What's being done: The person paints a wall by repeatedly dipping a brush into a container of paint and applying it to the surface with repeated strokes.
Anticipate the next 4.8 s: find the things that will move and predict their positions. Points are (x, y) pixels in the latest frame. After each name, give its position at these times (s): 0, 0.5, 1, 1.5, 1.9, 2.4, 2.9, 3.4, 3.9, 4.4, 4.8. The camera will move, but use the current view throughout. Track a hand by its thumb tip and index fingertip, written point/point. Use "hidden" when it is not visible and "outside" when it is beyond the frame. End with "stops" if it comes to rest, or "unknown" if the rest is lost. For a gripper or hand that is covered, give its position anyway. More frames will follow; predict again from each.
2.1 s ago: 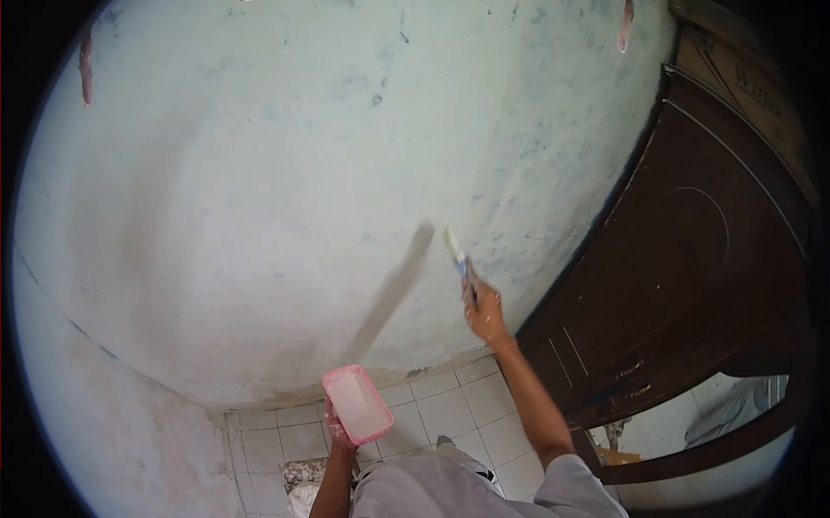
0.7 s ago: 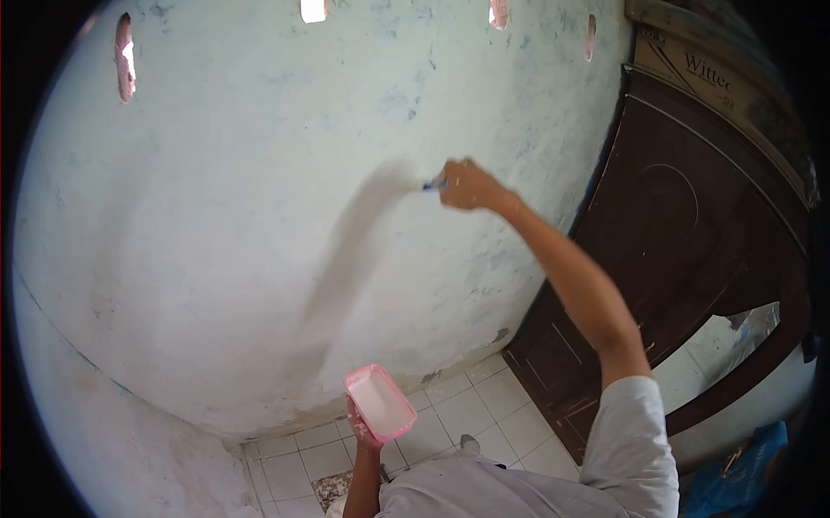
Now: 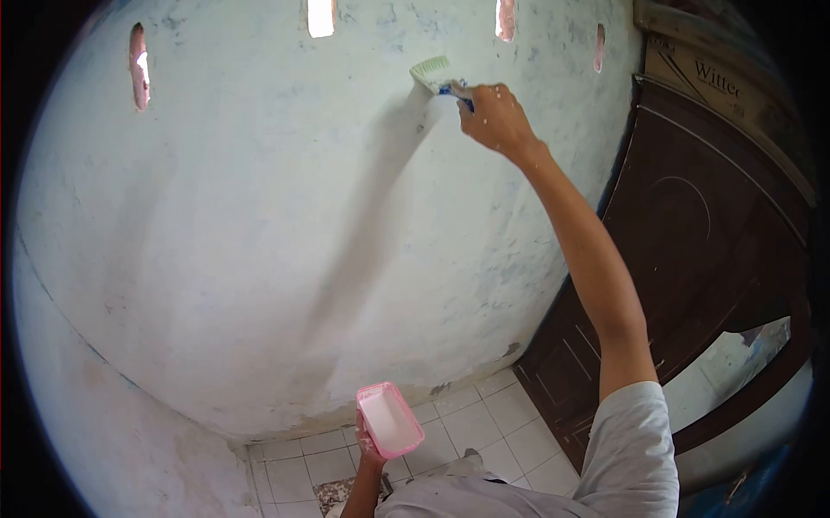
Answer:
blue-handled paintbrush: (445, 88) (491, 234) (486, 302) (512, 224) (475, 333) (483, 276) (459, 341) (472, 291) (465, 326) (466, 300) (466, 329)
pink plastic paint container: (389, 420) (405, 406) (429, 376) (427, 398) (442, 414) (433, 405) (427, 396) (430, 386) (423, 392) stops
left hand: (357, 413)/(376, 402) (372, 399)/(392, 387) (401, 376)/(414, 361) (403, 403)/(409, 389) (419, 421)/(426, 406) (415, 407)/(427, 394) (404, 400)/(414, 384) (414, 392)/(419, 372) (407, 402)/(414, 376) stops
right hand: (466, 107)/(465, 90) (503, 249)/(498, 231) (490, 305)/(486, 309) (515, 236)/(508, 243) (476, 341)/(480, 342) (485, 284)/(484, 290) (460, 345)/(464, 351) (475, 298)/(474, 307) (463, 325)/(465, 340) (469, 309)/(468, 314) (464, 330)/(466, 345)

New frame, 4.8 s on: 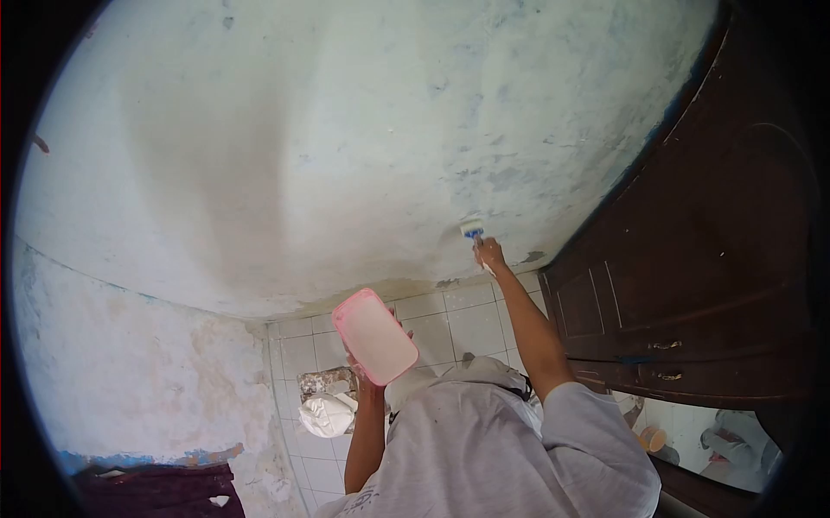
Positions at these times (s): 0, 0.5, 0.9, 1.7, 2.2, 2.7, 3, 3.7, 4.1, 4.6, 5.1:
blue-handled paintbrush: (475, 233) (477, 219) (481, 217) (476, 250) (465, 178) (459, 244) (454, 154) (447, 252) outside (317, 114) (330, 98)
pink plastic paint container: (375, 337) (379, 328) (385, 321) (387, 323) (381, 332) (371, 341) (374, 338) (376, 331) (347, 352) (332, 363) (320, 369)
left hand: (347, 348)/(374, 310) (354, 340)/(378, 301) (358, 332)/(385, 294) (361, 336)/(391, 299) (355, 344)/(382, 306) (345, 355)/(371, 318) (348, 352)/(377, 312) (344, 334)/(380, 305) (317, 346)/(345, 330) (307, 357)/(333, 341) (292, 364)/(310, 351)
right hand: (471, 235)/(472, 252) (477, 229)/(477, 235) (481, 217)/(483, 237) (471, 249)/(470, 263) (465, 199)/(466, 200) (453, 252)/(458, 264) (454, 172)/(450, 198) (451, 261)/(452, 264) outside (322, 145)/(333, 113) (337, 103)/(353, 89)

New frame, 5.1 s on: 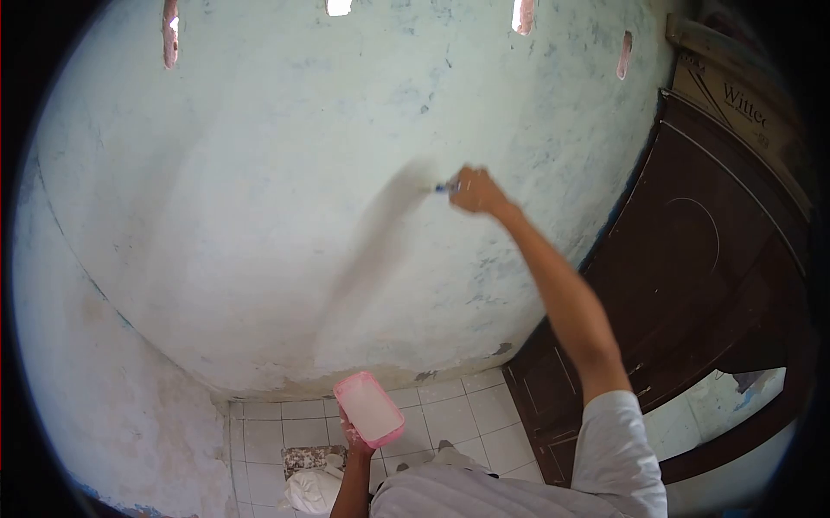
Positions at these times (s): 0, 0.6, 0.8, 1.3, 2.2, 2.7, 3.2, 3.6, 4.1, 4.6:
blue-handled paintbrush: (442, 188) (468, 75) (487, 143) (487, 240) (474, 248) (518, 106) (468, 294) (517, 149) (457, 314) (482, 235)
pink plastic paint container: (370, 409) (385, 397) (390, 398) (396, 377) (404, 373) (390, 392) (391, 393) (410, 382) (410, 364) (418, 363)
left hand: (339, 405)/(359, 393) (356, 393)/(376, 383) (362, 389)/(381, 380) (371, 372)/(390, 362) (378, 361)/(398, 354) (364, 382)/(384, 374) (363, 386)/(382, 376) (381, 370)/(402, 365) (383, 360)/(401, 350) (394, 360)/(407, 350)
right hand: (451, 192)/(456, 187) (487, 88)/(482, 76) (498, 160)/(495, 140) (497, 242)/(498, 233) (476, 263)/(478, 247) (525, 121)/(529, 114) (474, 300)/(479, 285) (519, 168)/(525, 158) (458, 321)/(463, 314) (486, 250)/(487, 234)

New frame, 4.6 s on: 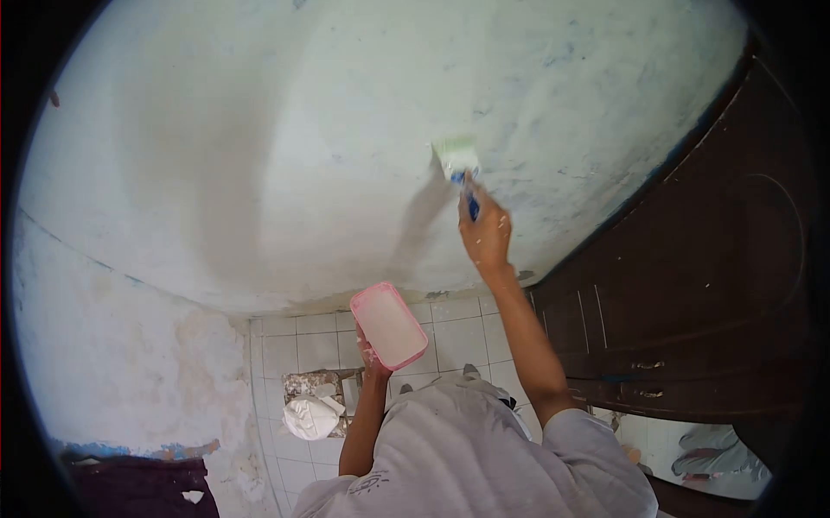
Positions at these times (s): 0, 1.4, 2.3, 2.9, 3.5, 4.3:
blue-handled paintbrush: (462, 176) (450, 190) (427, 228) outside (377, 87) outside
pink plastic paint container: (389, 325) (384, 300) (356, 312) (357, 337) (360, 350) (308, 352)
left hand: (359, 322)/(377, 309) (354, 295)/(380, 283) (327, 306)/(347, 294) (327, 326)/(350, 314) (330, 340)/(353, 327) (281, 344)/(300, 334)
right hand: (467, 199)/(471, 175) (453, 195)/(447, 220) (431, 243)/(431, 232) outside (376, 129)/(393, 79) outside

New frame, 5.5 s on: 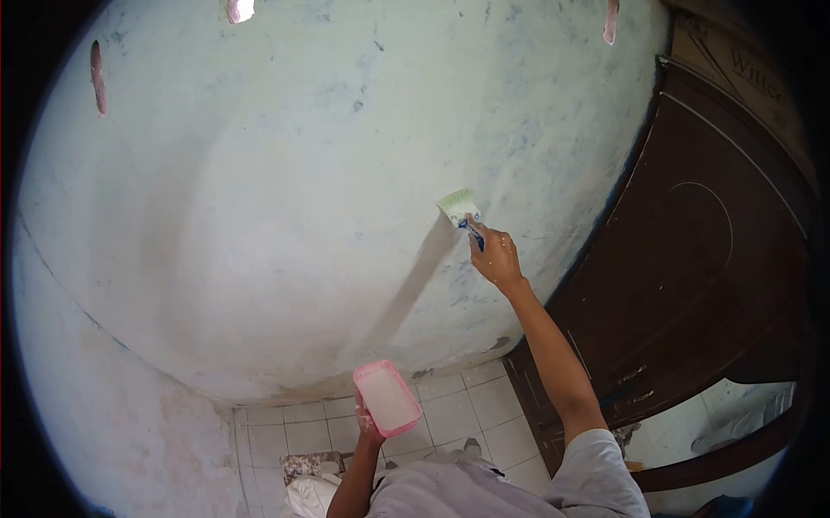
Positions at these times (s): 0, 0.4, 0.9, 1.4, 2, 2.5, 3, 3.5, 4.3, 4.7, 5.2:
blue-handled paintbrush: (468, 221) (525, 121) (453, 314) (469, 247) (457, 296) (446, 310) (460, 275) (439, 338) (434, 367) (394, 411) (362, 440)
pink plastic paint container: (386, 398) (401, 390) (403, 390) (390, 389) (388, 387) (390, 387) (392, 393) (393, 389) (392, 394) (373, 417) (362, 431)
left hand: (357, 389)/(379, 379) (371, 385)/(391, 374) (375, 387)/(392, 377) (365, 390)/(382, 377) (366, 387)/(381, 373) (369, 388)/(383, 369) (371, 392)/(386, 374) (377, 395)/(388, 371) (371, 383)/(396, 371) (343, 396)/(370, 394) (333, 408)/(360, 406)
right hand: (473, 239)/(470, 219) (529, 135)/(526, 117) (458, 323)/(459, 309) (471, 261)/(474, 242) (460, 308)/(458, 296) (447, 321)/(448, 308) (462, 289)/(465, 272) (443, 345)/(444, 334) (444, 380)/(441, 364) (414, 420)/(403, 400) (378, 449)/(371, 432)

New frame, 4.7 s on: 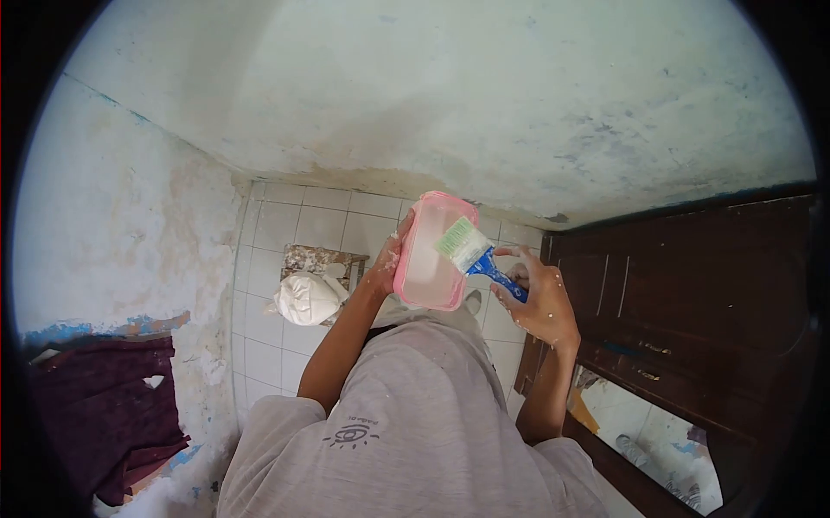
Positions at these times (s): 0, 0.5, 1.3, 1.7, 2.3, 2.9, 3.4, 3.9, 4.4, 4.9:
blue-handled paintbrush: (480, 263) (418, 282) (398, 281) (400, 273) (401, 281) (446, 273) (532, 241) (544, 197) (585, 162) (530, 184)
pink plastic paint container: (436, 251) (413, 263) (398, 260) (389, 255) (395, 262) (426, 254) (478, 220) (475, 230) (470, 264) (469, 273)
left hand: (411, 210)/(442, 220) (389, 221)/(422, 229) (366, 219)/(404, 224) (355, 214)/(395, 216) (362, 221)/(401, 221) (390, 215)/(432, 221) (446, 191)/(473, 194) (457, 223)/(472, 209) (458, 260)/(466, 239) (449, 265)/(463, 246)
right hand: (501, 287)/(499, 255) (434, 304)/(434, 276) (414, 304)/(414, 279) (417, 294)/(421, 277) (414, 296)/(418, 284) (453, 296)/(458, 282) (539, 260)/(528, 259) (545, 204)/(537, 207) (586, 168)/(574, 175) (530, 187)/(521, 195)

